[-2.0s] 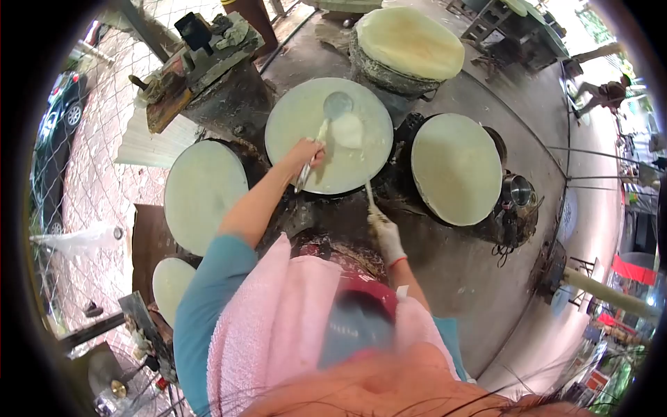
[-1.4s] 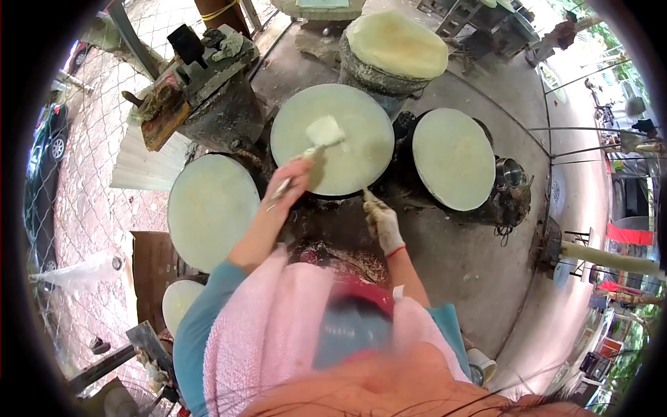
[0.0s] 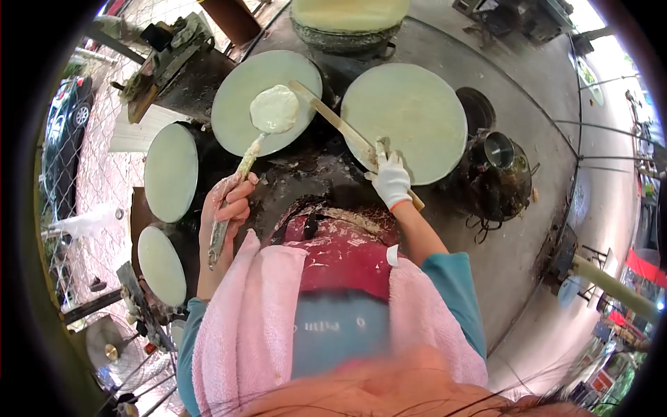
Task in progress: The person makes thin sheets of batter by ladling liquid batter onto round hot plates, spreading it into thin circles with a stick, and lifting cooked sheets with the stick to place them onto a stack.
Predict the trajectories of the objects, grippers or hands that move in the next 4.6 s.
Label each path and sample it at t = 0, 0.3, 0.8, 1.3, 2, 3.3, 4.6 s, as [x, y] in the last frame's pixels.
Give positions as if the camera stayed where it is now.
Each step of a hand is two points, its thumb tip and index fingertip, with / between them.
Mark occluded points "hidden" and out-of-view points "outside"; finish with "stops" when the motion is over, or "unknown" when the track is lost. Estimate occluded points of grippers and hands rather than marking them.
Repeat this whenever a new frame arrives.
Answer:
metal ladle: [253, 152] [231, 156] [208, 144] [196, 81] [303, 52] [337, 133] [334, 176]
long flat wooden stick: [352, 138] [348, 108] outside outside [424, 1] [425, 119] [426, 91]
thin round batter sheet: [404, 123] [400, 121] [426, 24] outside [347, 5] stops
left hand: [232, 174]/[249, 177] [214, 180]/[230, 180] [199, 164]/[212, 167] [193, 98]/[202, 100] [302, 72]/[316, 84] [341, 165]/[340, 169] [358, 198]/[360, 206]
right hand: [370, 175]/[381, 141] [401, 147]/[397, 129] outside outside [420, 37]/[433, 31] [432, 165]/[431, 159] [462, 117]/[456, 112]

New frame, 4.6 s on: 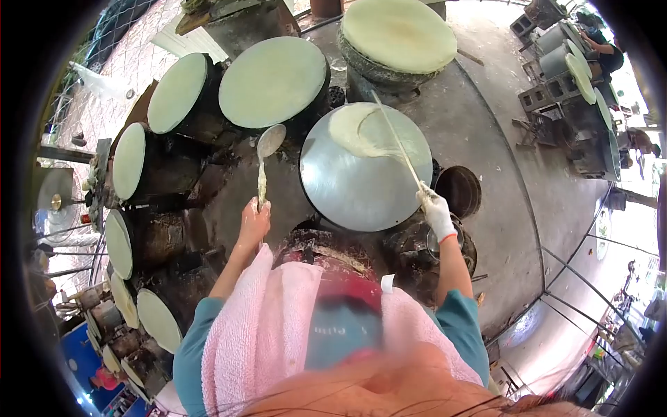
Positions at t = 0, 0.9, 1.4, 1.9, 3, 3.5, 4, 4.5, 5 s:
metal ladle: [262, 175] [293, 161] [287, 213] [197, 186] [218, 220] [231, 226] [224, 239] [261, 223] [351, 167]
long flat wooden stick: [401, 149] [365, 157] [372, 201] [331, 192] [365, 216] [371, 207] [386, 139] [418, 219] [387, 206]
left hand: [269, 204]/[267, 211] [283, 181]/[277, 180] [266, 232]/[264, 226] [197, 213]/[198, 211] [227, 243]/[229, 246] [241, 251]/[242, 256] [235, 260]/[238, 265] [268, 249]/[268, 254] [353, 179]/[348, 186]
right hand: [419, 190]/[419, 182] [402, 192]/[400, 183] [360, 247]/[355, 247] [317, 204]/[311, 205] [360, 246]/[359, 249] [383, 250]/[386, 245] [408, 193]/[412, 180] [407, 257]/[404, 249] [389, 259]/[388, 250]

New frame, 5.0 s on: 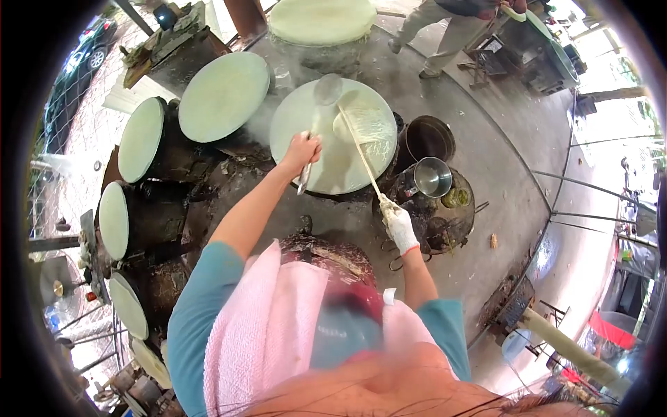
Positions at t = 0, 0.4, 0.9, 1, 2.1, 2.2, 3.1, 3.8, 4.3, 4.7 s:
metal ladle: [315, 127] [323, 149] [257, 173] [243, 179] [169, 389] [168, 391] outside outside outside outside
long flat wooden stick: [362, 156] [341, 180] [360, 160] [335, 174] [105, 290] [105, 289] [128, 408] [159, 371] [169, 383] [167, 412]
thin round batter sheet: [128, 304] [128, 304] [128, 304] [128, 304] [126, 312] [129, 308] [146, 387] [196, 364] [201, 358] [189, 371]
left hand: [320, 138]/[318, 145] [336, 160]/[334, 161] [253, 188]/[260, 195] [241, 191]/[247, 198] [174, 392]/[170, 387] [174, 394]/[168, 388] outside/[222, 415] outside outside outside
right hand: [384, 205]/[379, 199] [350, 204]/[344, 206] [368, 199]/[366, 194] [354, 207]/[353, 200] [114, 294]/[115, 290] [112, 293]/[112, 289] [134, 404]/[133, 406] [161, 362]/[156, 358] [166, 366]/[162, 365] [160, 388]/[160, 389]

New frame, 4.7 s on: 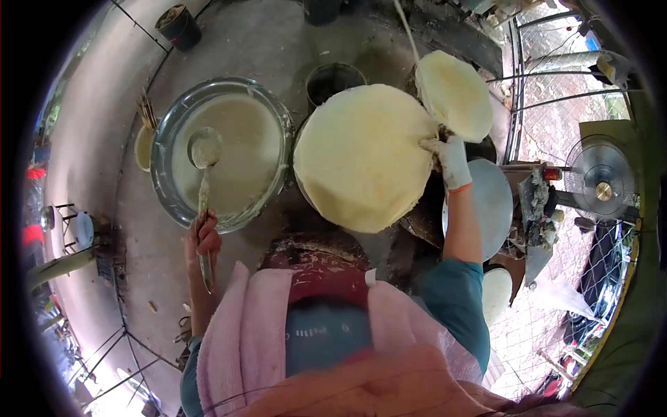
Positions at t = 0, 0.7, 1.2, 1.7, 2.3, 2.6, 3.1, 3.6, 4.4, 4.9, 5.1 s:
metal ladle: [204, 192] [221, 198] [208, 197] [235, 161] [224, 233] [187, 268] [135, 178] [297, 162] [333, 129] [265, 141] [252, 153]
long flat wooden stick: [417, 63] [425, 36] [415, 75] [320, 184] [249, 264] [237, 282] [297, 260] [370, 238] [401, 180] [396, 172] [376, 158]
thin round batter sheet: [365, 156] [466, 86] [455, 93] stops
left hand: [196, 215]/[209, 213] [219, 218]/[229, 215] [202, 217]/[217, 219] [225, 174]/[224, 172] [224, 236]/[228, 246] [186, 265]/[191, 275] [138, 177]/[140, 187] [294, 156]/[298, 173] [329, 159]/[320, 149] [261, 170]/[256, 162] [252, 186]/[247, 178]
right hand: [423, 141]/[426, 128] [472, 78]/[474, 72] [441, 106]/[445, 93] [320, 252]/[332, 241] [255, 315]/[262, 307] [253, 336]/[257, 324] [273, 315]/[286, 304] [337, 286]/[347, 276] [392, 230]/[401, 224] [389, 219]/[388, 215] [384, 211]/[383, 207]

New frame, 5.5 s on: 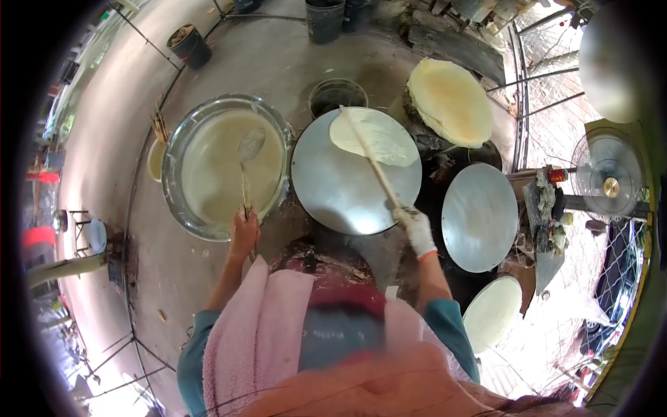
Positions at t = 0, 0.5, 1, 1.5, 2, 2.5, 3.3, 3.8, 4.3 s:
metal ladle: [246, 188] [255, 201] [259, 214] [269, 191] [289, 217] [230, 195] [212, 230] [250, 250] [243, 244]
long flat wooden stick: [373, 165] [394, 146] [376, 168] [376, 180] [360, 197] [297, 193] [368, 205] [386, 192] [402, 157]
left hand: [255, 209]/[255, 217] [268, 223]/[269, 231] [269, 237]/[269, 242] [274, 208]/[267, 208] [277, 244]/[274, 244] [234, 233]/[232, 226] [224, 257]/[225, 257] [263, 274]/[262, 281] [256, 276]/[254, 274]
right hand: [397, 211]/[395, 204] [417, 188]/[413, 184] [409, 191]/[402, 186] [419, 197]/[412, 191] [409, 214]/[402, 209] [293, 214]/[290, 219] [358, 239]/[361, 242] [392, 233]/[393, 233] [415, 183]/[425, 177]

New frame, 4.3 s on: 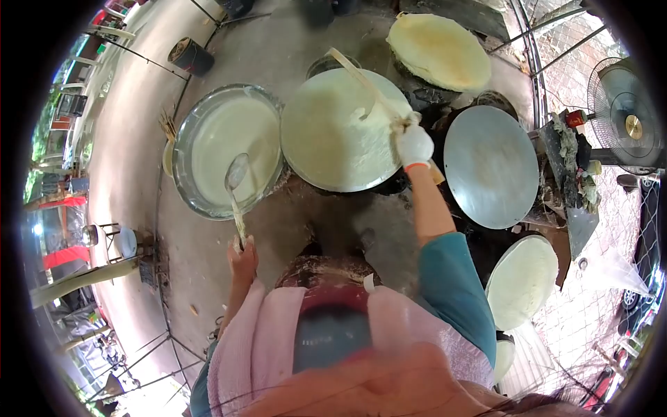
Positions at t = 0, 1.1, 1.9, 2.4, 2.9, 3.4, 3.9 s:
metal ladle: [237, 212] [328, 144] [441, 123] [523, 164] [454, 115] [426, 122] [440, 143]
long flat wooden stick: [380, 101] [352, 179] [460, 198] [528, 207] [531, 194] [517, 174] [512, 165]
left hand: [251, 243]/[249, 241] [333, 151]/[332, 153] [428, 134]/[428, 148] [522, 181]/[515, 181] [440, 146]/[447, 138] [422, 149]/[418, 156] [438, 169]/[435, 177]
right hand: [399, 125]/[412, 119] [347, 212]/[348, 208] [435, 245]/[440, 236] [510, 243]/[514, 240] [515, 224]/[512, 222] [511, 211]/[505, 209] [523, 213]/[519, 209]

